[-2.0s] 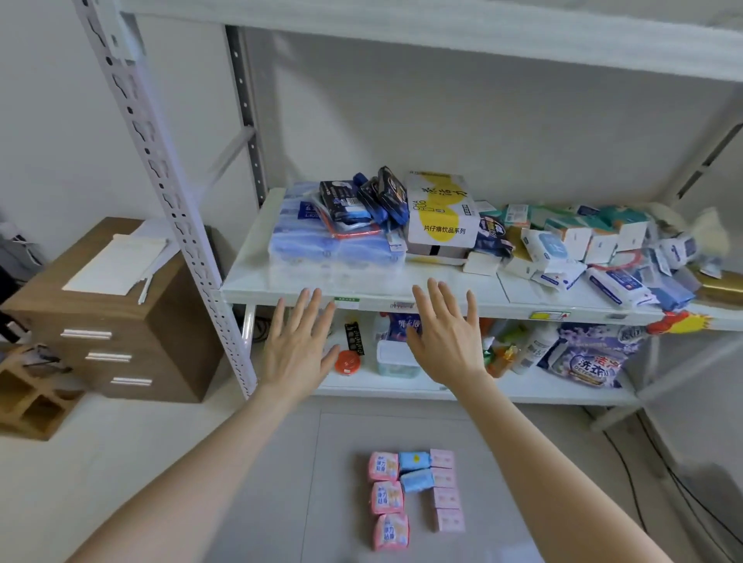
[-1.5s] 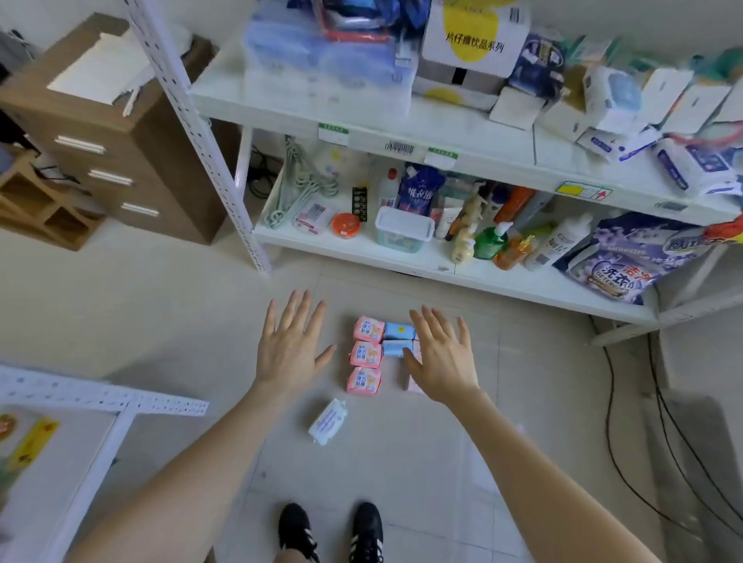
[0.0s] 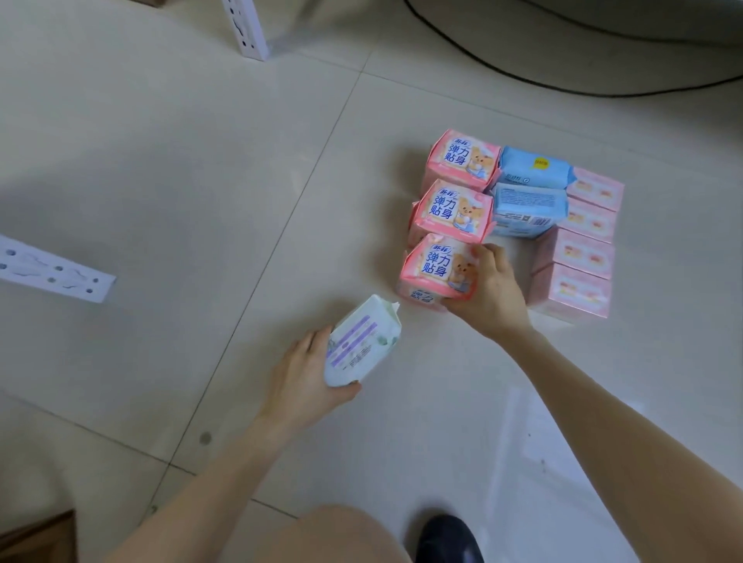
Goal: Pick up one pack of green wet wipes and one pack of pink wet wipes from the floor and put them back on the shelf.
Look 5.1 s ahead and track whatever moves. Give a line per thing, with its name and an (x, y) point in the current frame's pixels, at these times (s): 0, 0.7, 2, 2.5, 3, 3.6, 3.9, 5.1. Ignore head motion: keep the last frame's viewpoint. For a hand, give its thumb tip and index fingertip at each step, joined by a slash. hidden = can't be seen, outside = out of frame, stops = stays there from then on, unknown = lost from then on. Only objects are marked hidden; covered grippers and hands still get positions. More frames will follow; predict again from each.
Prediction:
green and white wipes pack: (362, 340) (340, 328) hidden hidden hidden hidden hidden hidden
pink wipes pack with bear: (441, 270) (457, 294) hidden hidden hidden hidden hidden hidden
left hand: (358, 384)/(334, 337) (330, 371)/(311, 324) unknown
right hand: (441, 300)/(472, 250) (456, 319)/(493, 281) unknown

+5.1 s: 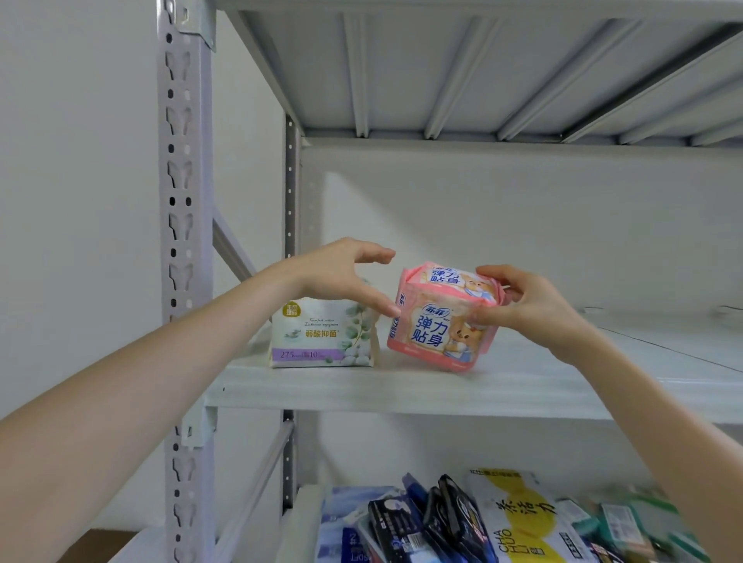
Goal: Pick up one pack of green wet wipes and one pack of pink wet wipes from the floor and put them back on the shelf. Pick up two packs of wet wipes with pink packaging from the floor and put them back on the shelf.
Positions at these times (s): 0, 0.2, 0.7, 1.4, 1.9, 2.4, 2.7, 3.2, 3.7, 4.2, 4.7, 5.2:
pink wipes pack with bear: (446, 316) (444, 307) (434, 270) (405, 293) (401, 303) (403, 304) (403, 304) (403, 304) (403, 304) (403, 304) hidden hidden
left hand: (400, 309)/(397, 252) (418, 302)/(423, 254) (416, 263)/(419, 241) (389, 288)/(389, 270) (386, 298)/(384, 277) (392, 283)/(388, 257) (399, 269)/(387, 248) (418, 300)/(399, 272) outside/(496, 467) outside unknown
right hand: (466, 321)/(472, 272) (468, 309)/(472, 263) (456, 267)/(454, 238) (420, 290)/(414, 273) (413, 295)/(409, 283) (420, 286)/(421, 265) (426, 279)/(430, 254) (482, 314)/(480, 288) (650, 539)/(618, 457) outside unknown

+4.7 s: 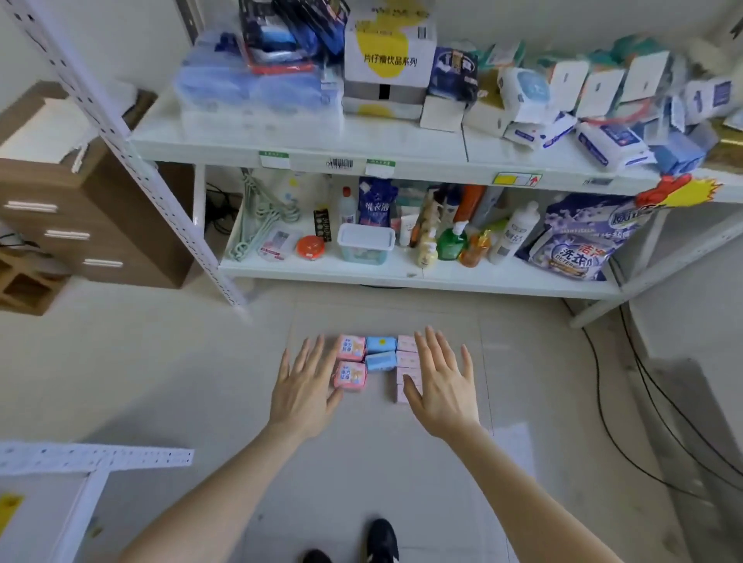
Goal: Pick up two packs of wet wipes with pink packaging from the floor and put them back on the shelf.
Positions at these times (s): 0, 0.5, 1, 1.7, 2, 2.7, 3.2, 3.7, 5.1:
pink wipes pack with bear: (351, 375) (351, 375) (351, 375) (348, 381) (346, 381) (342, 375) (342, 364) (366, 285) hidden
pink wipes pack with bear: (352, 347) (352, 347) (352, 347) (352, 347) (353, 348) (331, 334) (309, 306) (280, 218) hidden
left hand: (342, 382)/(334, 341) (327, 369)/(321, 340) (337, 356)/(333, 334) (345, 359)/(347, 330) (341, 357)/(347, 336) (321, 351)/(321, 325) (298, 324)/(298, 291) (261, 241)/(260, 187) unknown
right hand: (407, 372)/(420, 330) (375, 382)/(387, 350) (358, 376)/(367, 353) (358, 397)/(362, 373) (354, 398)/(359, 376) (349, 390)/(354, 365) (348, 379)/(359, 343) (377, 301)/(391, 243) unknown

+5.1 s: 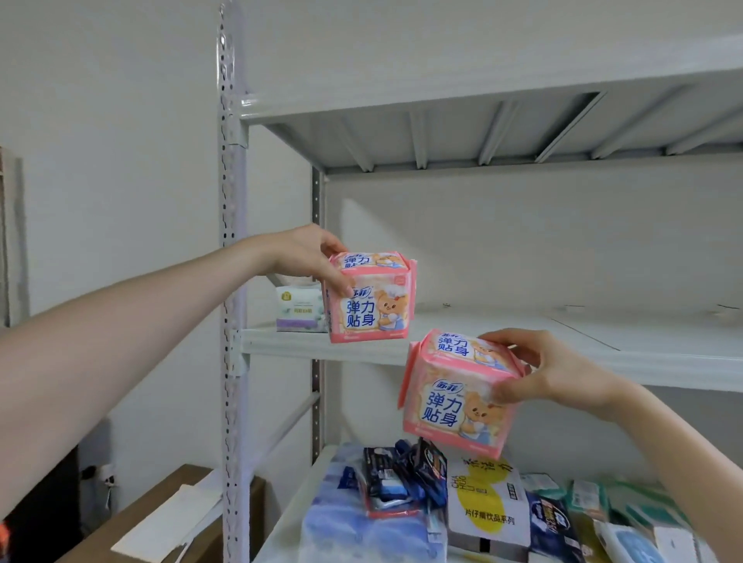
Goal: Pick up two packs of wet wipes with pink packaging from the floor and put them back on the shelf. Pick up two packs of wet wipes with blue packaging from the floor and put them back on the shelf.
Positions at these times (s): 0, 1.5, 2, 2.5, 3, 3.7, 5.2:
pink wipes pack with bear: (461, 391) (412, 310) (386, 309) (374, 308) (375, 309) (371, 309) hidden
left hand: (352, 291)/(353, 266) (371, 295)/(375, 286) (360, 292)/(369, 293) (349, 293)/(365, 292) (351, 292)/(365, 289) (364, 305)/(355, 277) outside
right hand: (493, 402)/(476, 348) (426, 304)/(419, 288) (397, 304)/(400, 281) (383, 304)/(394, 282) (383, 303)/(395, 282) (412, 321)/(422, 300) outside

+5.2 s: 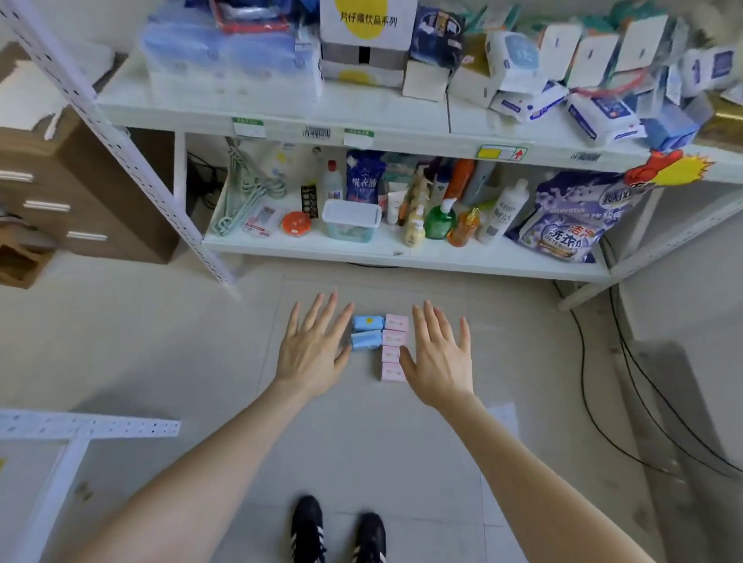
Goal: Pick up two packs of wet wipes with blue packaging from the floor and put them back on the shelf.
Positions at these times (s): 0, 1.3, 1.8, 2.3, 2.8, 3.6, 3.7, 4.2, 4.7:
blue wipes pack with yellow sticker: (368, 323) (368, 323) (370, 323) (361, 313) (350, 290) (316, 175) (305, 135) outside hidden
blue wipes pack: (367, 339) (367, 339) (364, 342) (362, 344) (367, 322) (375, 231) (384, 194) outside hidden
left hand: (348, 343)/(348, 301) (353, 324)/(355, 306) (359, 328)/(364, 313) (349, 317)/(349, 309) (338, 298)/(337, 286) (297, 186)/(292, 162) (283, 148)/(277, 119) outside unknown
right hand: (403, 341)/(418, 304) (371, 348)/(376, 329) (379, 351)/(377, 338) (376, 350)/(372, 338) (378, 327)/(379, 315) (392, 242)/(399, 212) (405, 208)/(415, 173) outside unknown

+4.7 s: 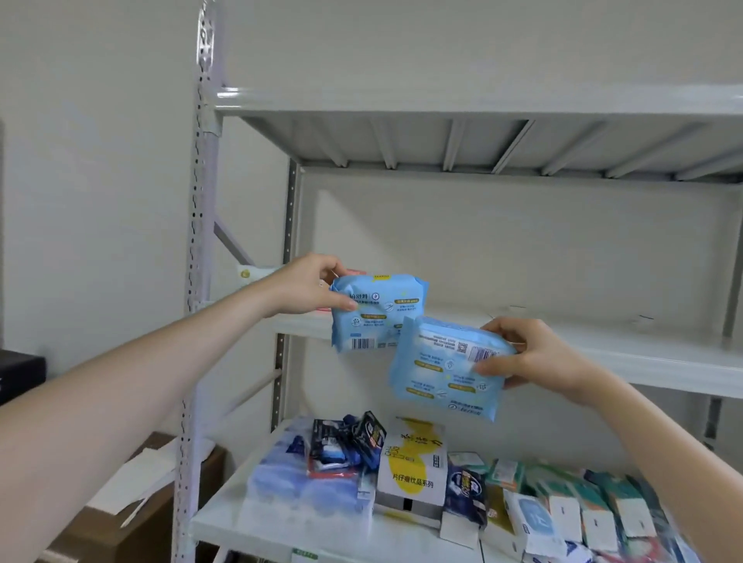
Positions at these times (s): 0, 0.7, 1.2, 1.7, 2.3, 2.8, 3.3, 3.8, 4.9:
blue wipes pack with yellow sticker: (377, 311) (385, 258) (390, 264) (380, 284) (381, 273) (381, 273) (381, 273) hidden hidden
blue wipes pack: (450, 367) (418, 291) (409, 278) (409, 291) (391, 292) (380, 291) stops
left hand: (355, 307)/(349, 288) (372, 254)/(369, 243) (383, 261)/(380, 253) (374, 278)/(374, 272) (371, 279)/(378, 282) (361, 282)/(374, 283) (364, 284)/(373, 281) (372, 268)/(368, 251) (373, 466)/(368, 419)
right hand: (474, 367)/(476, 345) (432, 291)/(436, 278) (422, 280)/(424, 269) (421, 292)/(422, 285) (403, 292)/(408, 281) (389, 293)/(396, 279) (386, 292)/(395, 280) (391, 285)/(402, 265) (433, 469)/(447, 434)

